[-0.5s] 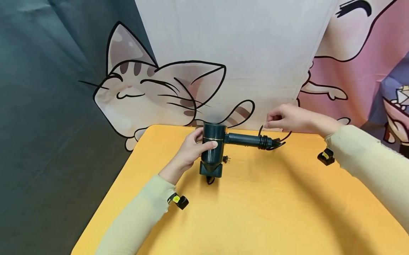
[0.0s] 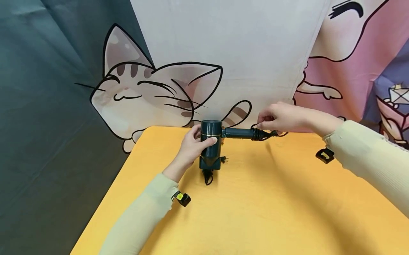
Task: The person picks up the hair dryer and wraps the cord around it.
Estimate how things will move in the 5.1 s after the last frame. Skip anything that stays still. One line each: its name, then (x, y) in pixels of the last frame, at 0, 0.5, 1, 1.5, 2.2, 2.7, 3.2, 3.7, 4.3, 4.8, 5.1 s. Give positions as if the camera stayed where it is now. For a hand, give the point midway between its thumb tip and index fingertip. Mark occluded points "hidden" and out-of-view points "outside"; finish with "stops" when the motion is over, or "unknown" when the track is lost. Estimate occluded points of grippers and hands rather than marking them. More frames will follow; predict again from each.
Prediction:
dark teal hair dryer with black cord: (216, 137) (213, 128) (214, 126) (216, 127) (218, 136) (218, 140) (218, 137) (217, 135) (216, 131) stops
left hand: (212, 133) (206, 123) (207, 122) (209, 123) (212, 132) (214, 136) (214, 131) (212, 129) (210, 126) stops
right hand: (260, 130) (251, 129) (245, 143) (251, 144) (265, 137) (264, 130) (263, 123) (256, 124) (253, 133) (248, 144) (250, 145)

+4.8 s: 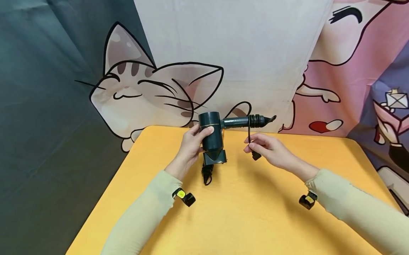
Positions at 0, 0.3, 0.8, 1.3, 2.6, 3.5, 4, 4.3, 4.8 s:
dark teal hair dryer with black cord: (216, 129) (218, 130) (220, 141) (220, 143) (221, 143) (226, 145) (228, 145) (230, 144) (243, 139)
left hand: (210, 125) (210, 126) (213, 134) (215, 136) (216, 135) (222, 136) (226, 136) (227, 133) (221, 126)
right hand: (248, 145) (250, 146) (259, 148) (259, 144) (254, 157) (256, 163) (257, 167) (258, 169) (266, 166)

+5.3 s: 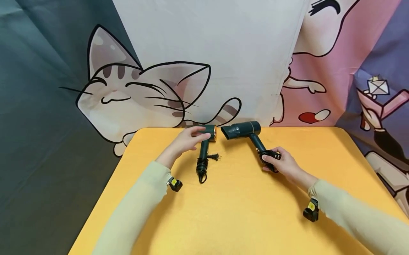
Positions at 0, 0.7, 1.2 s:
left hand: (207, 132) (198, 141) (198, 145)

